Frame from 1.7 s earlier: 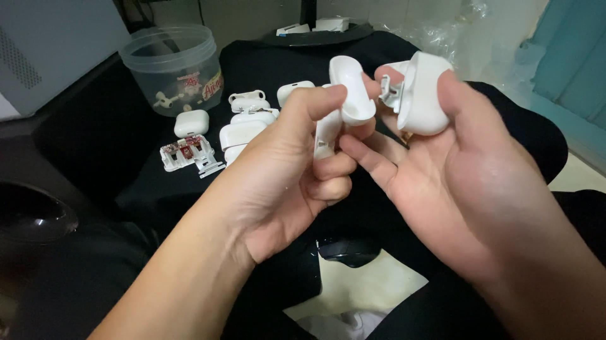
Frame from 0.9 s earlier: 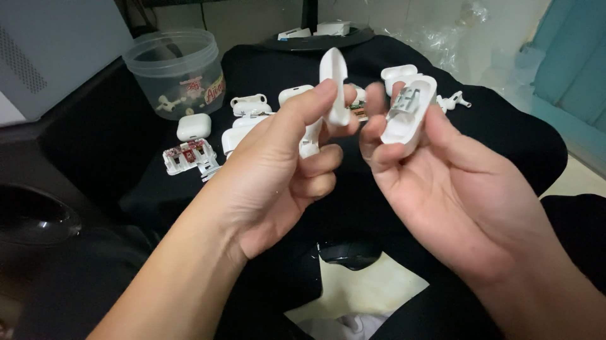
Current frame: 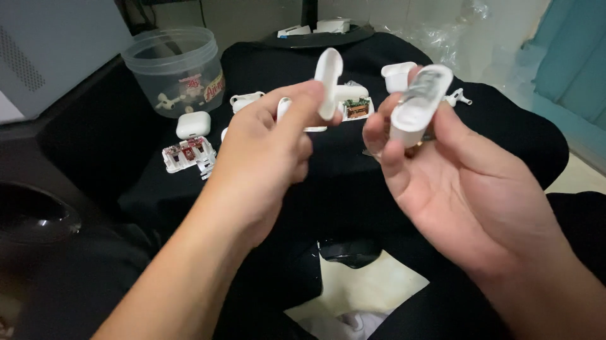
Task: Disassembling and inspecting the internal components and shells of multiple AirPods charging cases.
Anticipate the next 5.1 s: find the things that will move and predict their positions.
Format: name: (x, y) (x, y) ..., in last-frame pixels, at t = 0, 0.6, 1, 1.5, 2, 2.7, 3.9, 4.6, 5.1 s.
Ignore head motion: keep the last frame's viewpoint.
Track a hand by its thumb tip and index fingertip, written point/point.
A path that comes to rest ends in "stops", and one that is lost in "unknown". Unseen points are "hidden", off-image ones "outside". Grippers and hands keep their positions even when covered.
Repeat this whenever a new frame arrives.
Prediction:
white charging case shell with metal hinge: (420, 106) (391, 142) (397, 150) (399, 163) (402, 167) (393, 167) (390, 157) (386, 152) (400, 153)
white charging case lid: (328, 83) (342, 96) (360, 116) (375, 138) (383, 143) (377, 141) (340, 140) (342, 152) hidden
white molded inner case insert: (285, 110) (304, 149) (311, 125) (326, 141) (329, 149) (323, 145) hidden (327, 87) (356, 143)
left hand: (311, 89)/(332, 95) (316, 97)/(351, 102) (336, 114)/(356, 121) (348, 136)/(370, 142) (356, 145)/(374, 152) (354, 139)/(375, 146) (332, 151)/(324, 138) (344, 101)/(363, 109) (363, 142)/(366, 144)
right hand: (438, 108)/(391, 94) (410, 129)/(387, 108) (406, 128)/(385, 115) (384, 144)/(360, 136) (384, 145)/(366, 141) (395, 145)/(361, 152) (398, 140)/(382, 128) (399, 147)/(377, 112) (407, 156)/(376, 109)

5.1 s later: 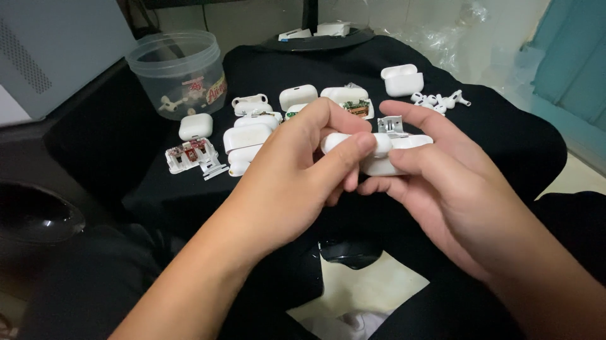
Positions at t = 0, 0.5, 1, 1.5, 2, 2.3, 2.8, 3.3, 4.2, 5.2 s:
white charging case shell with metal hinge: (400, 154) (405, 151) (405, 147) (410, 156) (404, 158) (403, 157) (401, 160) (402, 153) (410, 146) (401, 159)
white charging case lid: hidden hidden hidden (342, 150) (330, 157) (336, 153) (340, 154) (335, 150) hidden (351, 117)
white molded inner case insert: (356, 144) (359, 151) (355, 118) (382, 133) (400, 140) (404, 134) (401, 137) (398, 127) (405, 121) (399, 141)
left hand: (363, 143)/(366, 145) (364, 159)/(354, 162) (360, 130)/(363, 99) (398, 146)/(389, 129) (382, 141)/(385, 138) (384, 143)/(374, 143) (384, 155)/(389, 132) (380, 141)/(381, 128) (381, 148)/(380, 128) (330, 121)/(338, 113)
right hand: (407, 157)/(376, 111) (394, 148)/(383, 106) (389, 165)/(381, 105) (425, 119)/(376, 95) (421, 122)/(379, 97) (415, 131)/(385, 105) (406, 139)/(386, 110) (392, 153)/(377, 108) (449, 110)/(395, 94) (398, 163)/(388, 114)

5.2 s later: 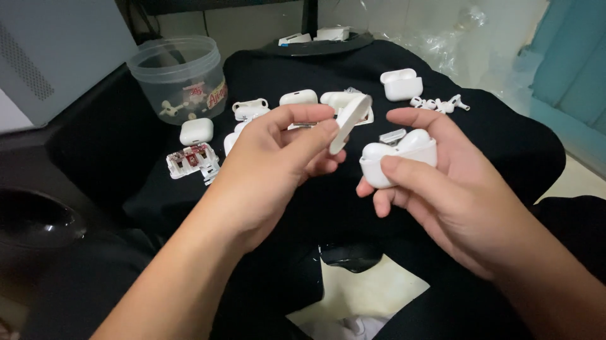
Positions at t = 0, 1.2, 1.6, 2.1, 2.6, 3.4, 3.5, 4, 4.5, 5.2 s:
white charging case shell with metal hinge: (400, 163) (391, 180) (437, 146) (457, 139) (447, 125) (384, 149) (383, 153) (394, 146) (394, 144) (366, 127)
white charging case lid: (349, 123) (390, 150) (437, 137) (457, 129) (449, 137) (383, 128) (382, 131) (390, 128) (389, 128) (366, 140)
left hand: (329, 127)/(337, 118) (373, 172)/(371, 159) (406, 167)/(396, 119) (401, 135)/(411, 115) (392, 131)/(427, 102) (370, 163)/(372, 120) (366, 171)/(374, 125) (376, 158)/(375, 140) (374, 149)/(383, 140) (360, 146)/(350, 124)
right hand: (396, 168)/(386, 119) (399, 143)/(378, 124) (432, 145)/(443, 67) (443, 128)/(473, 93) (430, 133)/(478, 46) (385, 178)/(377, 123) (386, 181)/(375, 129) (395, 172)/(377, 129) (393, 174)/(371, 121) (363, 156)/(376, 119)

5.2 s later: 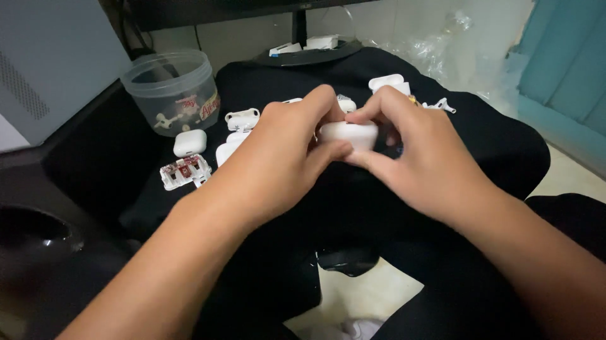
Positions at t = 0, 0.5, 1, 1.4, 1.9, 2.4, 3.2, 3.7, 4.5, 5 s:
white charging case shell with metal hinge: (348, 134) (336, 142) (330, 143) (327, 144) (337, 143) (317, 56) (327, 117) (346, 100) (354, 132) (358, 161)
white charging case lid: (348, 146) (334, 161) (328, 159) (325, 159) hidden hidden (339, 127) (361, 105) (346, 117) (359, 127)
left hand: (343, 152)/(332, 131) (328, 158)/(323, 146) (342, 13)/(324, 54) (380, 43)/(373, 82) (355, 167)/(341, 141) (262, 50)/(248, 36) (351, 106)/(326, 122) (351, 88)/(350, 96) (358, 146)/(359, 109) (353, 135)/(358, 121)
right hand: (348, 161)/(358, 126) (345, 158)/(337, 141) (340, 151)/(338, 128) (344, 159)/(340, 142) (356, 179)/(358, 146) (354, 187)/(347, 133) (354, 164)/(358, 114) (356, 133)/(352, 104) (378, 112)/(344, 124) (369, 144)/(366, 131)

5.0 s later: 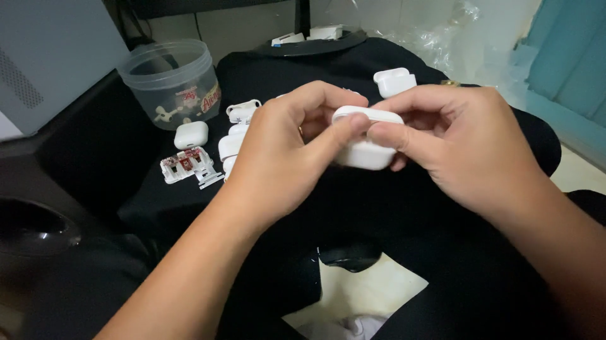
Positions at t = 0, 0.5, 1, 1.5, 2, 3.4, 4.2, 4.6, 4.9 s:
white charging case shell with metal hinge: (365, 153) (363, 163) (366, 174) (367, 134) (376, 129) (376, 171) (350, 209) (354, 205) (355, 224)
white charging case lid: (367, 117) (365, 124) (367, 131) (365, 100) (367, 104) (345, 167) (331, 214) hidden hidden
left hand: (362, 124)/(366, 110) (356, 133)/(357, 122) (354, 139)/(352, 139) (339, 98)/(348, 107) (373, 155)/(358, 114) (279, 61)/(351, 79) (332, 74)/(369, 14) (339, 40)/(423, 143) (372, 72)/(412, 146)
right hand: (377, 135)/(374, 121) (376, 141)/(368, 133) (373, 142)/(375, 143) (374, 132)/(362, 99) (384, 116)/(364, 92) (354, 94)/(324, 113) (335, 113)/(286, 97) (340, 74)/(272, 90) (340, 78)/(273, 93)

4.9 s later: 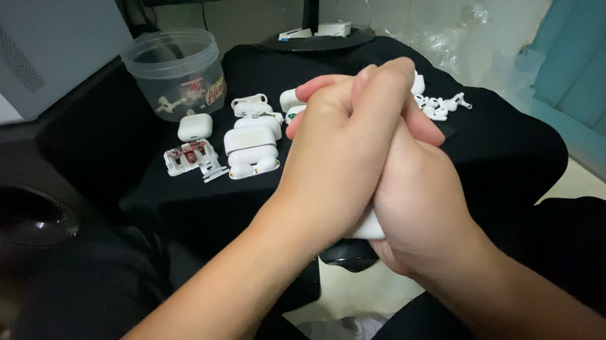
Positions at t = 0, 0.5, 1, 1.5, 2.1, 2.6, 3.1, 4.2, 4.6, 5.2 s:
white charging case shell with metal hinge: hidden hidden (388, 173) (426, 132) (400, 110) (413, 104) (447, 97) (476, 122) stops
white charging case lid: hidden hidden (354, 173) (404, 107) (379, 87) (391, 77) (437, 80) (470, 113) stops
second white case shell: hidden hidden hidden hidden hidden hidden (351, 99) (351, 99) (347, 91) (341, 82)
left hand: (397, 72)/(431, 149) (399, 55)/(428, 124) (300, 39)/(393, 34) (415, 110)/(388, 106) (357, 92)/(362, 85) (358, 92)/(367, 83) (338, 101)/(344, 80) (264, 90)/(277, 76) (275, 99)/(289, 94) (278, 98)/(295, 97)
right hand: (363, 76)/(289, 90) (378, 67)/(306, 85) (396, 64)/(314, 67) (431, 92)/(443, 26) (400, 101)/(366, 94) (402, 109)/(387, 73) (455, 87)/(467, 75) (478, 94)/(504, 89) (329, 100)/(353, 94) (360, 70)/(365, 71)

